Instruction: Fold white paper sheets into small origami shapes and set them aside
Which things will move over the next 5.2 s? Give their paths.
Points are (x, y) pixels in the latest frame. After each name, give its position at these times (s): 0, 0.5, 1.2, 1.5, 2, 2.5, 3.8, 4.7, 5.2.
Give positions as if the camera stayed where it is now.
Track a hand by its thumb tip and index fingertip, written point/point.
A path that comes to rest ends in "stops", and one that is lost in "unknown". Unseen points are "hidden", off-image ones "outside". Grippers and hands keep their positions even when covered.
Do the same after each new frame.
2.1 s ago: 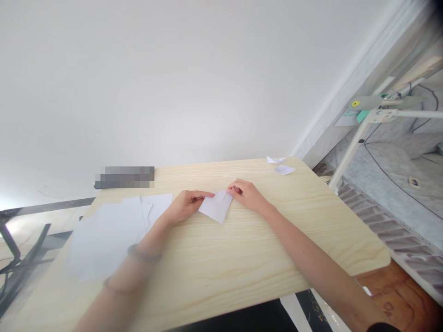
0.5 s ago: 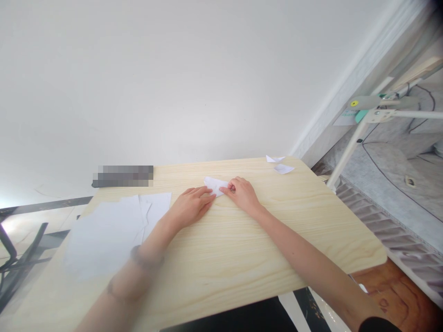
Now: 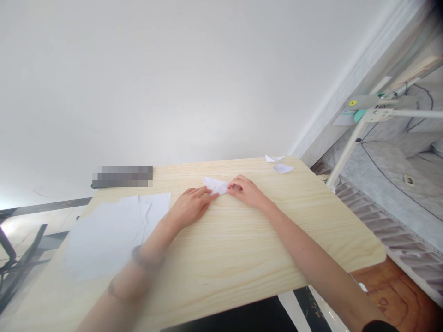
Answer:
right hand: (228, 190)/(228, 190) (228, 189)/(230, 192) (228, 189)/(230, 191) (226, 194)/(229, 187) (237, 191)/(231, 184) (221, 197)/(225, 187) (233, 188)/(232, 180) (225, 194)/(228, 178) (223, 196)/(225, 180)

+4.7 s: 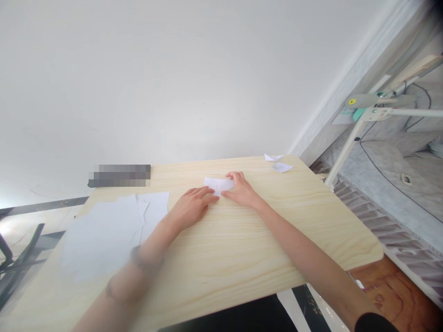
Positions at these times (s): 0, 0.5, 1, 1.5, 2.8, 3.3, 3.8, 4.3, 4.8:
folded white paper: (219, 185) (216, 186) (215, 191) (213, 194) (213, 197) (213, 196) (214, 196) (210, 194) (213, 197)
left hand: (205, 205)/(219, 200) (206, 203)/(220, 199) (207, 197)/(208, 183) (206, 196)/(209, 186) (198, 201)/(210, 200) (204, 201)/(206, 202) (205, 200)/(205, 203) (204, 197)/(206, 188) (206, 198)/(205, 190)
right hand: (224, 193)/(226, 177) (222, 194)/(224, 179) (217, 202)/(217, 183) (221, 196)/(217, 183) (226, 199)/(218, 197) (223, 196)/(219, 197) (231, 191)/(225, 196) (221, 196)/(218, 192) (224, 195)/(220, 178)

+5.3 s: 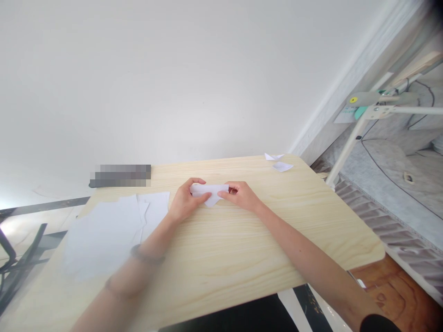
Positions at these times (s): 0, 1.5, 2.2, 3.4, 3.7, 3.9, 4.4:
left hand: (211, 194)/(205, 185) (208, 195)/(209, 193) (206, 195)/(208, 196) (203, 195)/(207, 193) stops
right hand: (221, 195)/(224, 197) (226, 196)/(226, 201) (224, 196)/(224, 201) (228, 193)/(224, 192) (227, 189)/(227, 192) (226, 193)/(223, 191) (224, 189)/(218, 188)

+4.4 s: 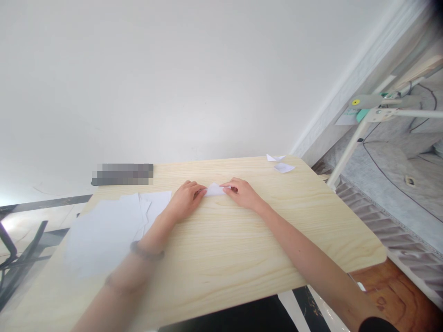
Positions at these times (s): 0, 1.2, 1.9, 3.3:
left hand: (205, 192)/(209, 191) (201, 195)/(218, 194) (203, 195)/(214, 198) (204, 194)/(210, 191)

